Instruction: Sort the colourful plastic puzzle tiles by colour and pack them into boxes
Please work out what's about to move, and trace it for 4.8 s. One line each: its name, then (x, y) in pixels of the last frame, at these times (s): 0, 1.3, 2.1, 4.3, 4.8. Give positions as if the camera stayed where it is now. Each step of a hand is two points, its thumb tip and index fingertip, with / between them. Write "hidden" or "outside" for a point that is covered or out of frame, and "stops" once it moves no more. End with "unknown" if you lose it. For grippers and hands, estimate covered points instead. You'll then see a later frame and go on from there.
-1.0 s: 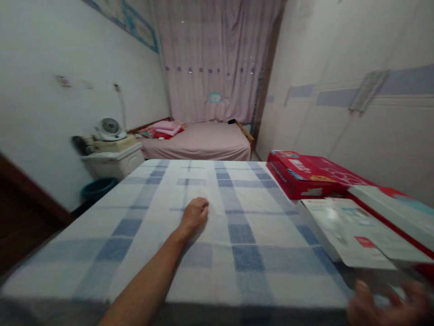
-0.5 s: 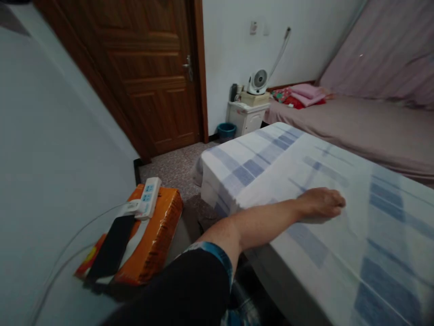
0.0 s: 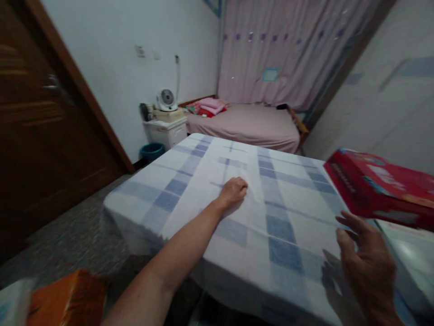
white card with red label: (411, 254) (428, 264) (379, 242) (324, 188) (302, 204)
small white box with grey interior: (417, 281) (417, 281) (417, 281) (259, 197) (182, 169)
purple puzzle tiles: hidden hidden outside (263, 196) (193, 170)
left hand: (245, 189)/(249, 190) (247, 189)/(248, 189) (247, 189)/(249, 190) (246, 185)/(261, 192) (180, 162)/(182, 164)
right hand: (343, 229)/(349, 214) (420, 300)/outside (420, 291)/(411, 274) (337, 211)/(333, 209) (319, 218)/(316, 215)

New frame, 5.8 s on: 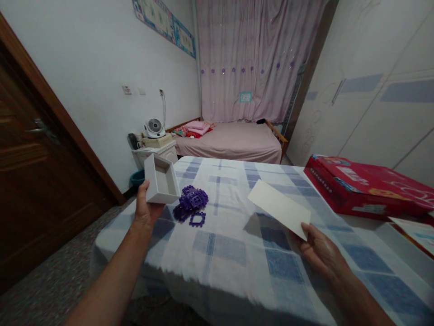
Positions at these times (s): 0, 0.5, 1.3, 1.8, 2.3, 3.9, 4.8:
white card with red label: (279, 207) (251, 183) (200, 162) (200, 162) hidden hidden hidden
small white box with grey interior: (161, 179) (163, 179) (190, 182) (221, 180) (212, 170) stops
white printed card with orange edge: (418, 234) (418, 234) hidden hidden hidden hidden (232, 176)
left hand: (149, 181)/(158, 178) (147, 182)/(160, 175) (180, 180)/(191, 176) (203, 185)/(207, 182) (203, 192)/(208, 187) (216, 206)/(220, 204) (215, 206)/(220, 205)
right hand: (300, 224)/(300, 218) (267, 195)/(265, 188) (211, 177)/(207, 177) (227, 177)/(224, 179) (221, 172)/(221, 170) unknown

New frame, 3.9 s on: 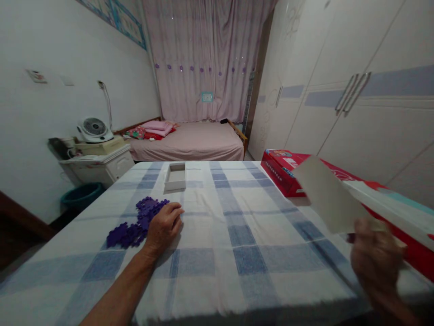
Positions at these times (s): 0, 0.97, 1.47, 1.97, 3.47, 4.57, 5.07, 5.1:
long white box: (334, 225) (334, 225) (356, 230) (297, 222) outside hidden (189, 175) (190, 172)
yellow puzzle tiles: hidden (352, 223) (353, 222) (299, 213) (157, 225) stops
left hand: (178, 217)/(184, 213) (177, 216)/(183, 213) (174, 214)/(178, 212) (134, 209)/(140, 205) (143, 209)/(146, 198) (139, 208)/(149, 205) stops

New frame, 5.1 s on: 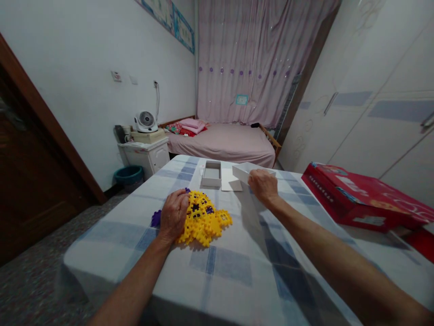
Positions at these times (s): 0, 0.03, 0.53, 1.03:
long white box: (248, 177) (248, 174) (234, 172) (233, 169)
right hand: (253, 176)/(253, 178) (250, 175)/(250, 178) (231, 184)/(230, 177) (228, 178)/(224, 173)

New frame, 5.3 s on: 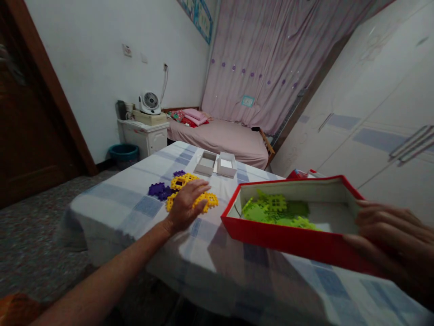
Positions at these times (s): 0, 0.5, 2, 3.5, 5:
red shoebox with white interior: (295, 222) (249, 187) (257, 186) (311, 227) (256, 173)
green puzzle tiles: (277, 212) (222, 195) (208, 200) stops
left hand: (206, 201)/(212, 189) (222, 216)/(219, 210) (227, 220)/(227, 223) (239, 202)/(244, 193) (233, 221)/(234, 224)
right hand: (349, 244)/(361, 247) (233, 163)/(253, 169) (216, 176)/(233, 181) (335, 267)/(347, 278) (271, 172)/(275, 163)

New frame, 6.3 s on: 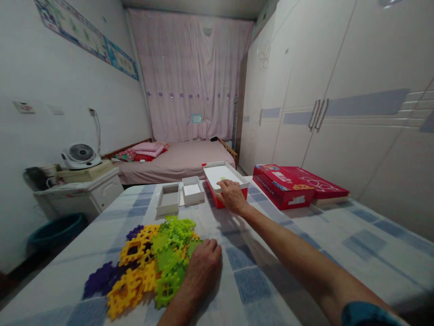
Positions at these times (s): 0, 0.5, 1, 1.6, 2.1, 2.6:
red printed carton: (281, 186) (282, 185) (283, 184) (292, 201) (329, 242) (319, 240)
left hand: (216, 255)/(218, 258) (216, 253)/(220, 255) (215, 253)/(219, 252) (214, 253)/(218, 254) (253, 267)/(269, 256) (279, 252)/(289, 248)
right hand: (219, 193)/(219, 185) (285, 198)/(285, 190) (280, 192)/(282, 188) (299, 213)/(299, 213) (319, 288)/(302, 280) (300, 258)/(291, 255)

